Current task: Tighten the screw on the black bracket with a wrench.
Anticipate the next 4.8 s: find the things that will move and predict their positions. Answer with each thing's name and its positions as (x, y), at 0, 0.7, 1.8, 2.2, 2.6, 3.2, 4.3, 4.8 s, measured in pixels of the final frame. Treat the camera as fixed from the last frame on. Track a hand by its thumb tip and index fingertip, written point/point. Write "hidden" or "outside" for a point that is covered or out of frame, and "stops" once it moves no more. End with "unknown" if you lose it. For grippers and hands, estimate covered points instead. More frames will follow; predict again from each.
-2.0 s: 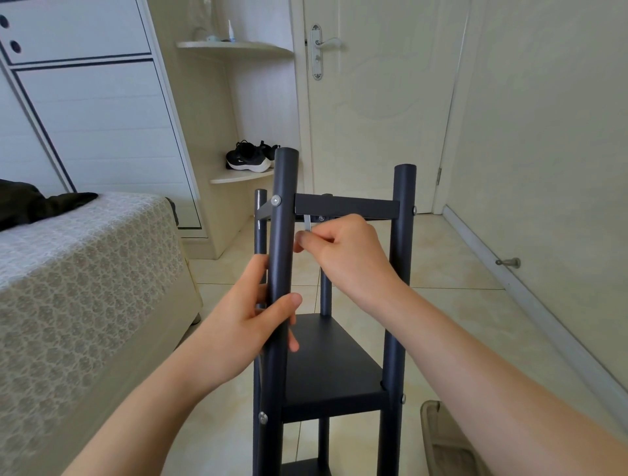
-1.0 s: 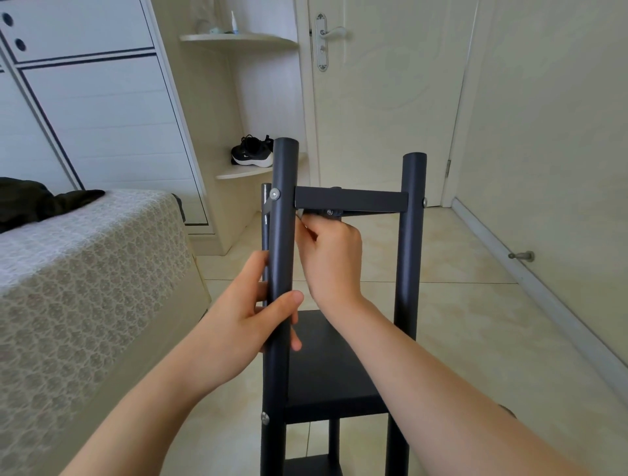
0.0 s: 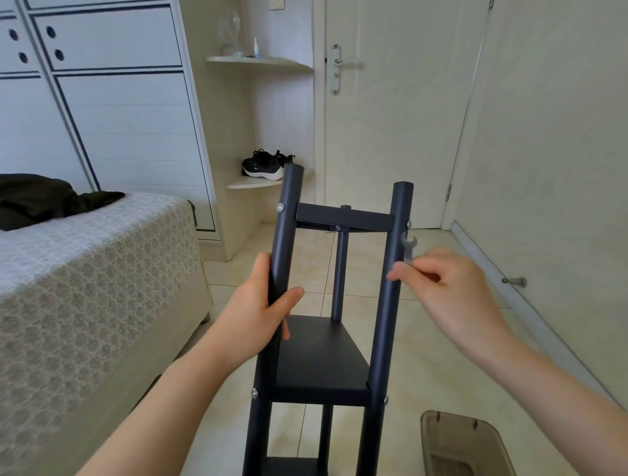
black three-tier metal rack: (319, 355) (315, 356) (327, 355) (319, 353) (321, 349) (310, 353) (333, 362) (320, 358)
small silver wrench: (408, 253) (404, 242) (372, 232) (353, 232) (340, 232) (373, 236) (334, 251) (317, 239)
left hand: (300, 285)/(288, 275) (293, 282)/(285, 260) (271, 275)/(263, 258) (255, 277)/(255, 248) (330, 315)/(327, 298) (328, 308)/(319, 291) (321, 312)/(320, 287) (306, 306)/(299, 289)
right hand: (392, 264)/(391, 288) (383, 257)/(371, 264) (353, 251)/(341, 260) (331, 254)/(321, 260) (319, 247)/(305, 250) (365, 244)/(346, 265) (330, 261)/(319, 273) (316, 250)/(303, 263)

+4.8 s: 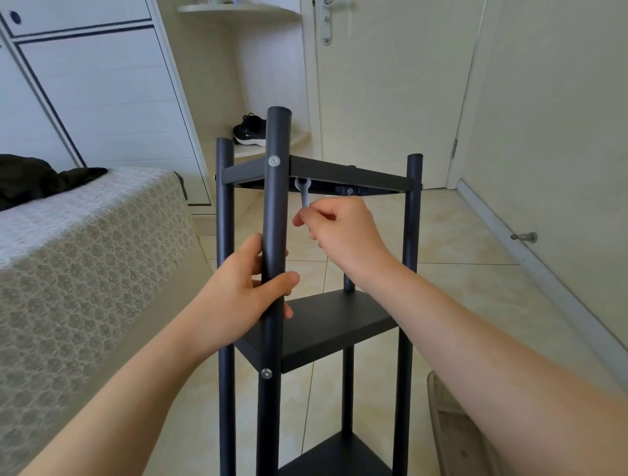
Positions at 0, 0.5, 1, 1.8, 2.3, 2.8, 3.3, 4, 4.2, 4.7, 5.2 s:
small silver wrench: (304, 197) (295, 196) (299, 199) (290, 190) (278, 189) (271, 188) (284, 200) (292, 191) (291, 190) (276, 187) (274, 195)
left hand: (296, 272)/(287, 254) (287, 272)/(279, 257) (287, 270)/(271, 261) (273, 271)/(262, 263) (270, 271)/(259, 263) (265, 273)/(251, 267) (266, 272)/(257, 262) (276, 270)/(263, 266) (275, 270)/(262, 266) (269, 271)/(253, 266) (269, 272)/(257, 265)
right hand: (304, 210)/(291, 226) (296, 207)/(285, 223) (297, 209)/(288, 224) (291, 199)/(281, 213) (277, 195)/(274, 221) (268, 193)/(269, 219) (281, 215)/(284, 238) (288, 199)/(292, 223) (288, 198)/(284, 224) (273, 192)/(275, 221) (272, 205)/(283, 235)

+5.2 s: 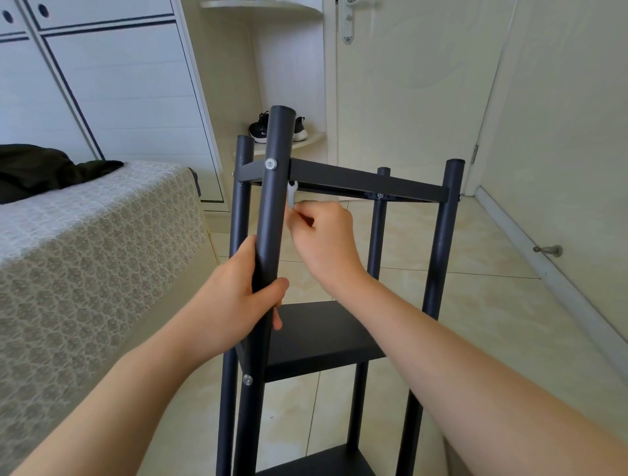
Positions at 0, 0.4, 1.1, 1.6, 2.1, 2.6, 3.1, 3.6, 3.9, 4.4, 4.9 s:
black three-tier metal rack: (322, 336) (329, 336) (331, 337) (327, 336) (327, 338) (328, 339) (332, 335) (320, 325) (309, 323) (316, 325) (326, 338)
small silver wrench: (291, 197) (309, 198) (310, 193) (301, 188) (305, 197) (378, 256) (443, 243) (430, 236) (411, 236) (407, 213) (404, 214)
left hand: (282, 279)/(270, 271) (290, 279)/(277, 271) (293, 279)/(280, 270) (291, 280)/(278, 271) (294, 280)/(280, 273) (294, 275)/(279, 271) (283, 278)/(275, 265) (258, 260)/(246, 235) (236, 256)/(225, 243) (221, 263)/(219, 262) (230, 270)/(219, 263)
right hand: (288, 207)/(299, 240) (303, 212)/(297, 233) (302, 200)/(297, 231) (297, 190)/(301, 222) (300, 203)/(297, 232) (378, 265)/(371, 282) (433, 260)/(424, 270) (421, 247)/(409, 258) (404, 246)/(393, 261) (396, 224)/(384, 237) (389, 231)/(381, 240)

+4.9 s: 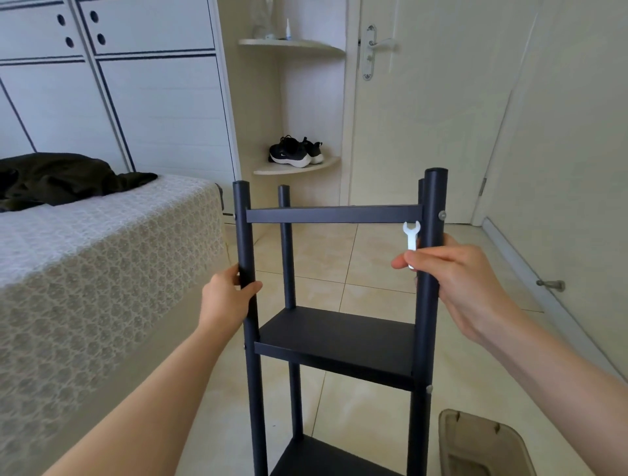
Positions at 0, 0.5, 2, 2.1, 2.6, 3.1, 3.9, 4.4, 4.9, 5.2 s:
black three-tier metal rack: (339, 343) (333, 345) (366, 348) (373, 353) (375, 355) (363, 356) stops
small silver wrench: (412, 241) (396, 235) (364, 210) (365, 210) (369, 224) (368, 239) (367, 224) (367, 221) (357, 220) (350, 217)
left hand: (256, 279)/(246, 271) (254, 286)/(229, 260) (371, 314)/(371, 295) (375, 316)/(374, 296) (357, 317)/(361, 274) (341, 304)/(341, 273) (350, 303)/(345, 285) (346, 305)/(342, 286) (345, 305)/(340, 284) (340, 304)/(337, 286)
right hand: (399, 254)/(392, 261) (384, 254)/(372, 257) (354, 229)/(340, 224) (355, 229)/(343, 222) (358, 244)/(341, 243) (366, 253)/(349, 259) (363, 233)/(353, 254) (361, 225)/(353, 246) (349, 222)/(347, 252) (347, 217)/(345, 249)

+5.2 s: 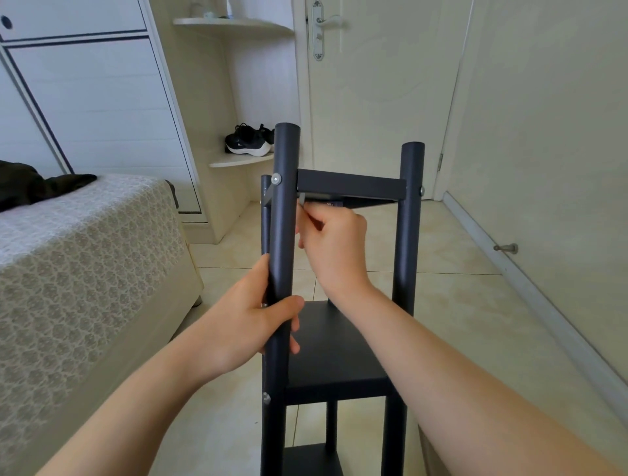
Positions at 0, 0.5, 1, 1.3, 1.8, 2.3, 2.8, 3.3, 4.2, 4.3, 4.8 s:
small silver wrench: (301, 200) (301, 207) (323, 211) (328, 206) (322, 203) (314, 198) (309, 213) (321, 207) (316, 204) (317, 203) (317, 213)
left hand: (299, 294)/(294, 276) (300, 292)/(294, 276) (305, 295)/(301, 274) (308, 297)/(304, 278) (312, 297)/(310, 272) (306, 295)/(302, 283) (305, 293)/(297, 281) (307, 294)/(298, 280) (318, 300)/(312, 272) (316, 300)/(311, 277) (308, 300)/(297, 290)
right hand: (298, 201)/(299, 236) (297, 216)/(301, 246) (324, 220)/(318, 245) (327, 213)/(323, 239) (317, 208)/(310, 240) (314, 202)/(306, 224) (308, 224)/(313, 249) (320, 215)/(318, 243) (313, 209)/(309, 237) (314, 208)/(310, 236) (300, 204)/(300, 231)

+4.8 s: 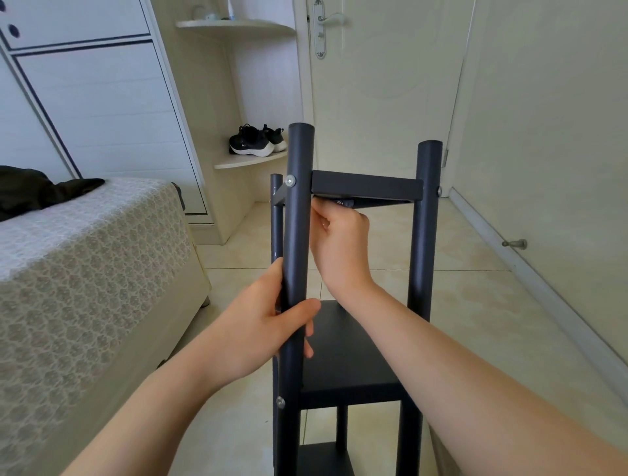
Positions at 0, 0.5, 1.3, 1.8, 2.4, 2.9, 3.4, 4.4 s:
black three-tier metal rack: (343, 351) (336, 346) (353, 340) (346, 343) (344, 337) (351, 319) (349, 311) (343, 306)
small silver wrench: (323, 212) (323, 222) (358, 199) (353, 198) (362, 193) (373, 184) (383, 228) (346, 352)
left hand: (316, 299)/(305, 289) (315, 293)/(307, 276) (353, 299)/(341, 264) (330, 372)/(308, 348) (365, 432)/(357, 397) (358, 403)/(345, 371) (359, 396)/(342, 356) (324, 383)/(307, 343)
right hand: (306, 203)/(307, 231) (317, 235)/(310, 251) (342, 223)/(329, 228) (334, 222)/(323, 223) (340, 215)/(327, 214) (348, 204)/(336, 200) (367, 239)/(357, 242) (343, 363)/(330, 375)

